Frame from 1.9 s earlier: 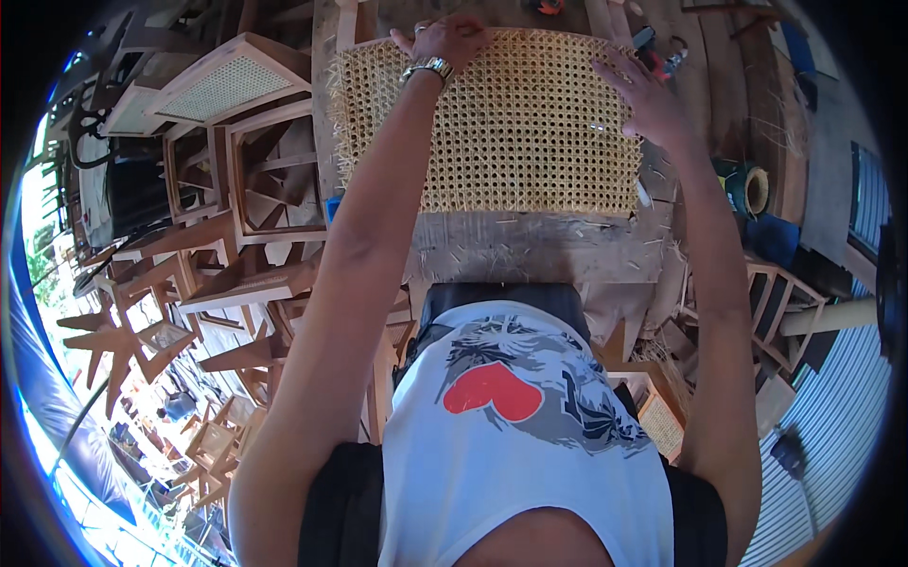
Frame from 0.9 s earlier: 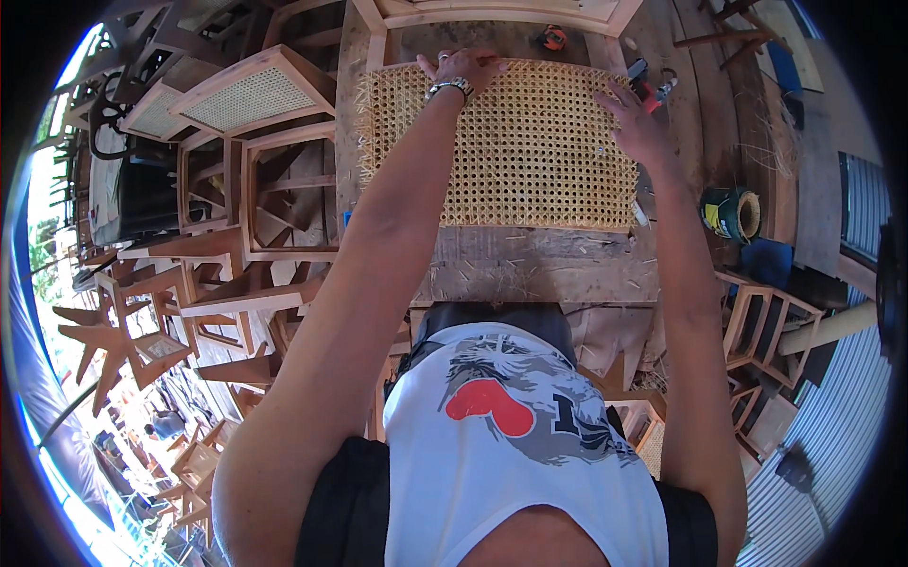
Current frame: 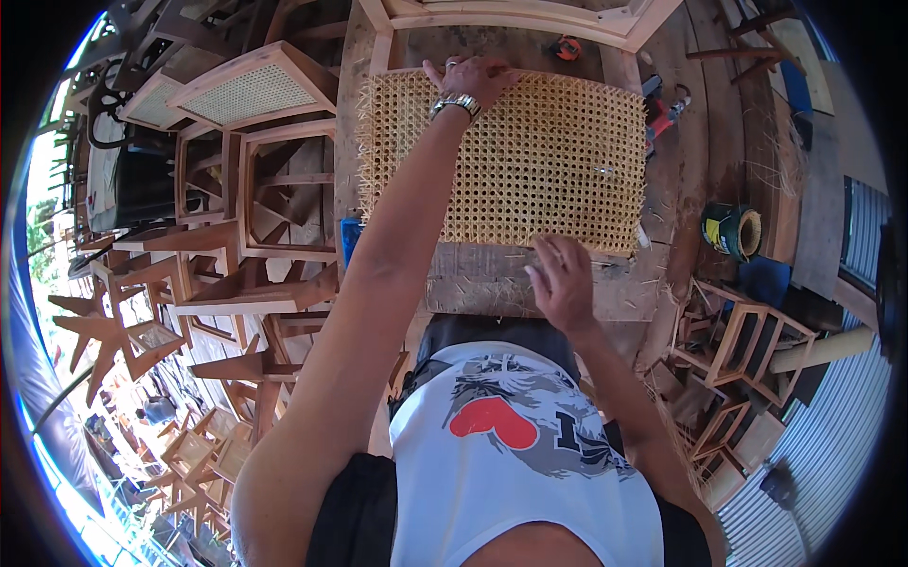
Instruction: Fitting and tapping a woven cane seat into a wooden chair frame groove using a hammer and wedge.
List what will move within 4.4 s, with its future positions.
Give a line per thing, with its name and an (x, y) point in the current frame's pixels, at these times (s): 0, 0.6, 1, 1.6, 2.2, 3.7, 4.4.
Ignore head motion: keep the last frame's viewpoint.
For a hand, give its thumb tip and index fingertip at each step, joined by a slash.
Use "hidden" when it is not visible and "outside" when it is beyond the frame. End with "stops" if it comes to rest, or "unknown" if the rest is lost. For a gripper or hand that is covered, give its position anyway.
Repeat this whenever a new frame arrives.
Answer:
left hand: (517, 77)/(499, 67) (508, 83)/(497, 76) (508, 92)/(499, 83) (507, 96)/(500, 83) (506, 96)/(504, 86) (508, 86)/(500, 79) (511, 88)/(502, 81)
right hand: (537, 264)/(541, 236) (520, 275)/(524, 244) (517, 280)/(523, 245) (521, 291)/(522, 259) (525, 290)/(522, 264) (528, 257)/(530, 248) (610, 241)/(634, 239)

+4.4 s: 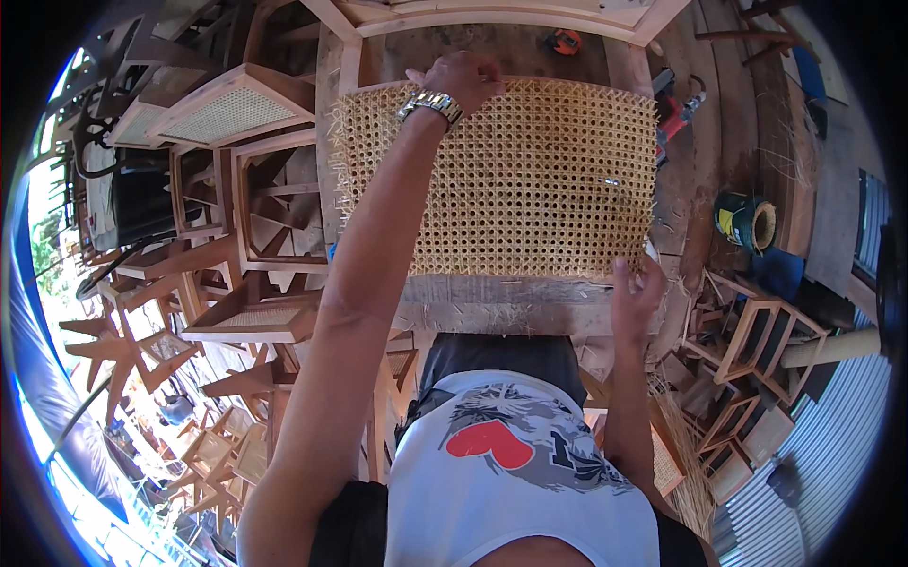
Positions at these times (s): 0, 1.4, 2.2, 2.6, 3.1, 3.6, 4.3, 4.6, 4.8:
woven cane webbing sheet: (497, 176) (495, 175) (496, 173) (501, 167) (500, 169) (492, 178) (498, 194) (497, 203) (498, 185)
left hand: (503, 90)/(492, 82) (506, 89)/(496, 80) (507, 89)/(496, 79) (504, 80)/(495, 72) (506, 82)/(497, 70) (501, 94)/(496, 89) (500, 103)/(494, 97) (498, 111)/(493, 106) (498, 96)/(491, 94)
right hand: (614, 260)/(641, 255) (614, 264)/(620, 261) (612, 261)/(620, 258) (608, 247)/(615, 245) (611, 249)/(619, 245) (608, 265)/(616, 260) (608, 287)/(612, 288) (604, 292)/(609, 292) (607, 284)/(609, 290)

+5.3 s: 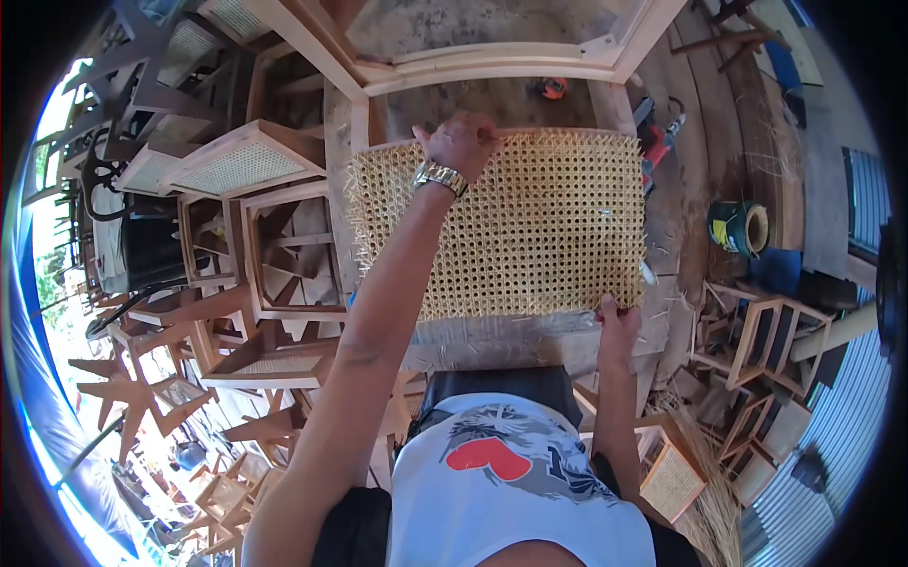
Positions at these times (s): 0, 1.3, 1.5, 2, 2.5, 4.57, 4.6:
left hand: (497, 145)/(488, 132) (498, 144)/(485, 135) (488, 147)/(457, 132) (485, 138)/(468, 133) (496, 135)/(475, 134) (398, 251)/(378, 244) (395, 252)/(376, 246)
right hand: (607, 294)/(612, 293) (516, 145)/(528, 122) (517, 146)/(532, 127) (525, 144)/(537, 127) (533, 136)/(545, 123) stops

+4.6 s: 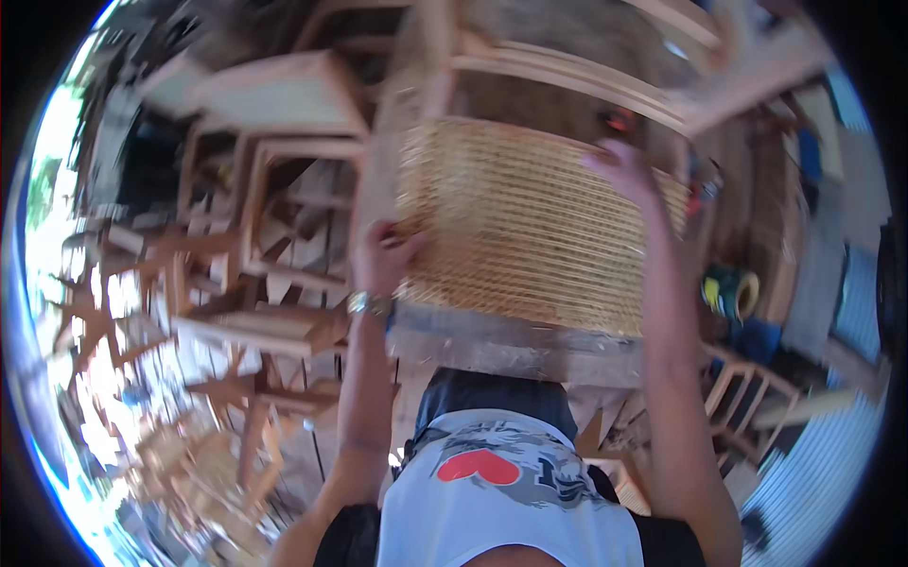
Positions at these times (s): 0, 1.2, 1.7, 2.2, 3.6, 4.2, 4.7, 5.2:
woven cane webbing sheet: (536, 230) (523, 240) (530, 237) (532, 236) (517, 236) (540, 235) (539, 242) (533, 233)
left hand: (423, 237)/(401, 226) (369, 242)/(361, 229) (379, 242)/(369, 232) (372, 241)/(367, 238) (381, 239)/(374, 243) (388, 236)/(378, 241) (408, 235)/(398, 238) (411, 240)/(398, 242)
right hand: (588, 162)/(597, 156) (555, 160)/(573, 153) (558, 160)/(574, 154) (572, 159)/(588, 154) (657, 202)/(676, 192) (653, 222)/(663, 227) (669, 227)/(671, 227) (671, 220)/(674, 224)

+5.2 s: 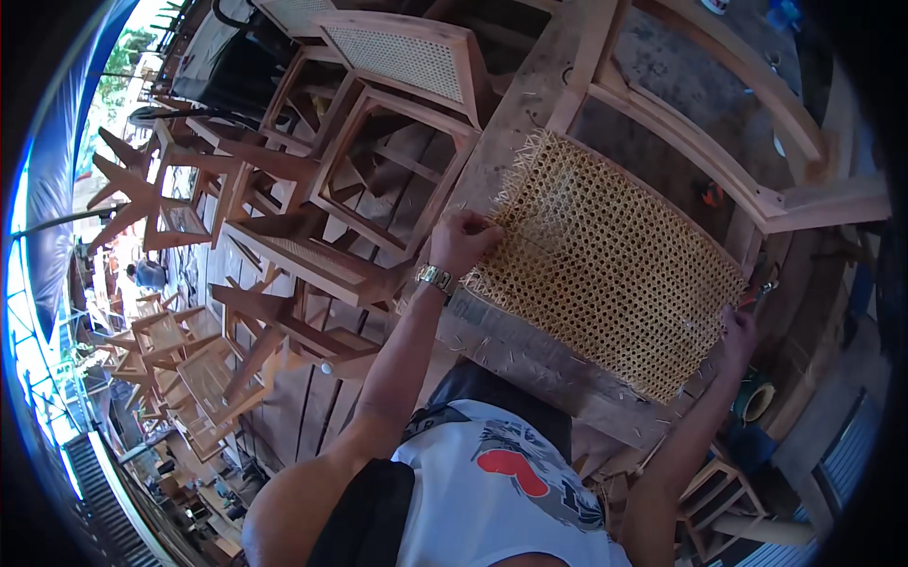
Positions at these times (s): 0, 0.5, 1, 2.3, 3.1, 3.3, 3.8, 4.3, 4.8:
left hand: (498, 232)/(484, 230) (506, 234)/(490, 232) (507, 235)/(492, 233) (499, 231)/(488, 232) (506, 236)/(496, 236) (506, 233)/(497, 236) (506, 228)/(499, 232) (463, 215)/(459, 216) (452, 210)/(449, 215)

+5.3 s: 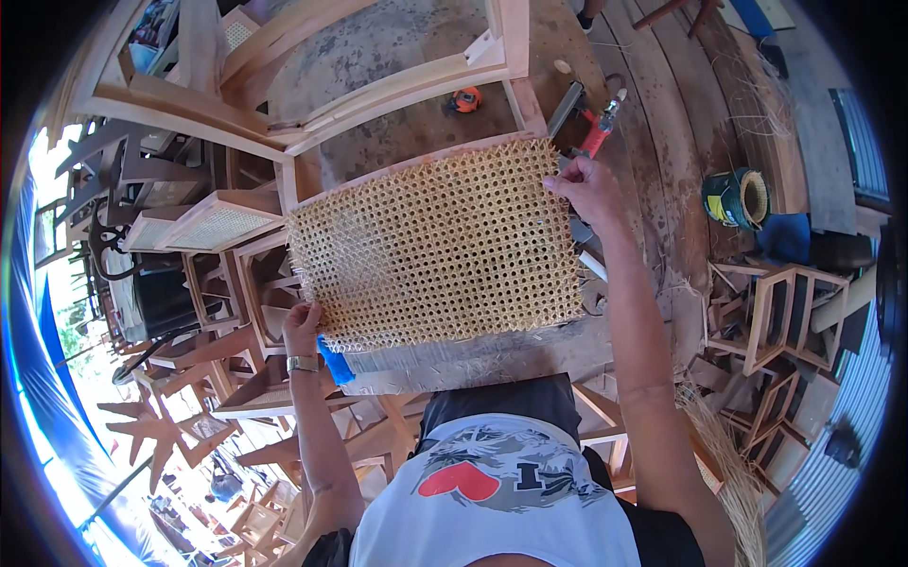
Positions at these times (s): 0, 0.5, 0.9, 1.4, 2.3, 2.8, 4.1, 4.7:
left hand: (314, 301)/(316, 306) (314, 294)/(302, 293) (341, 298)/(319, 291) (392, 327)/(315, 292) (396, 332)/(315, 290) (401, 330)/(319, 287) (448, 342)/(426, 313) (356, 315)/(333, 315)
right hand: (545, 182)/(564, 183) (548, 177)/(568, 177) (552, 175)/(573, 177) (550, 173)/(570, 174) (552, 168)/(570, 167) (491, 309)/(492, 278) (462, 336)/(444, 319) (462, 337)/(445, 320)

